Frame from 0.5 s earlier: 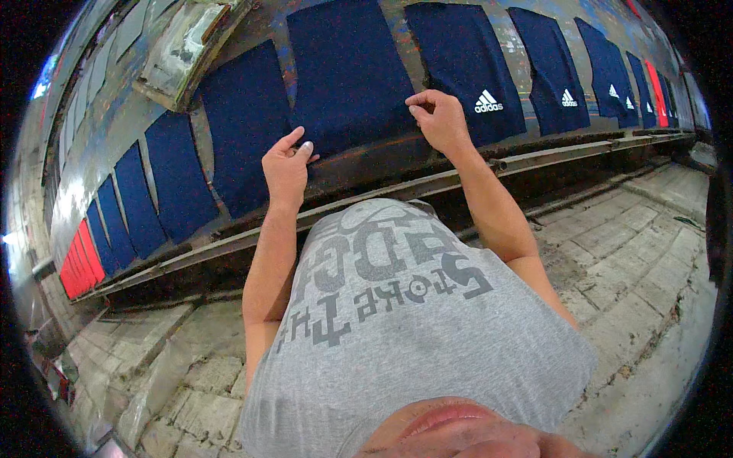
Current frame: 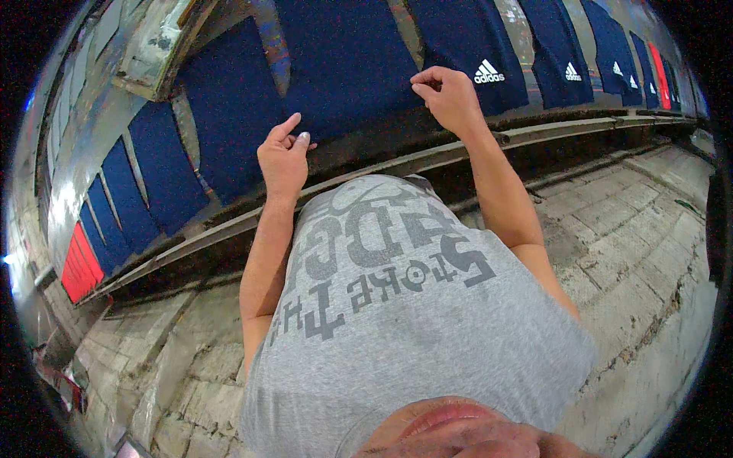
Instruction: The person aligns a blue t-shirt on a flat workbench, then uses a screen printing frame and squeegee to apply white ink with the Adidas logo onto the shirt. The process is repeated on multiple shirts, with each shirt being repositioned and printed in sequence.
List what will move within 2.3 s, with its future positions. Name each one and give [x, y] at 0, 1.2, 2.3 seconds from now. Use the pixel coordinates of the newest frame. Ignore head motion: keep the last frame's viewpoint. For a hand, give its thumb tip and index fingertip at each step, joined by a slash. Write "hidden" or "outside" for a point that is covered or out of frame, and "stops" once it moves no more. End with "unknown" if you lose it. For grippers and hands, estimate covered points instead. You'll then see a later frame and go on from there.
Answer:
navy blue t-shirt fabric panel: [345, 60] [350, 76] [347, 70]
left hand: [307, 133]/[300, 115] [314, 160]/[305, 135] [223, 192]/[214, 202]
right hand: [416, 86]/[414, 81] [425, 115]/[424, 111] [371, 121]/[375, 116]

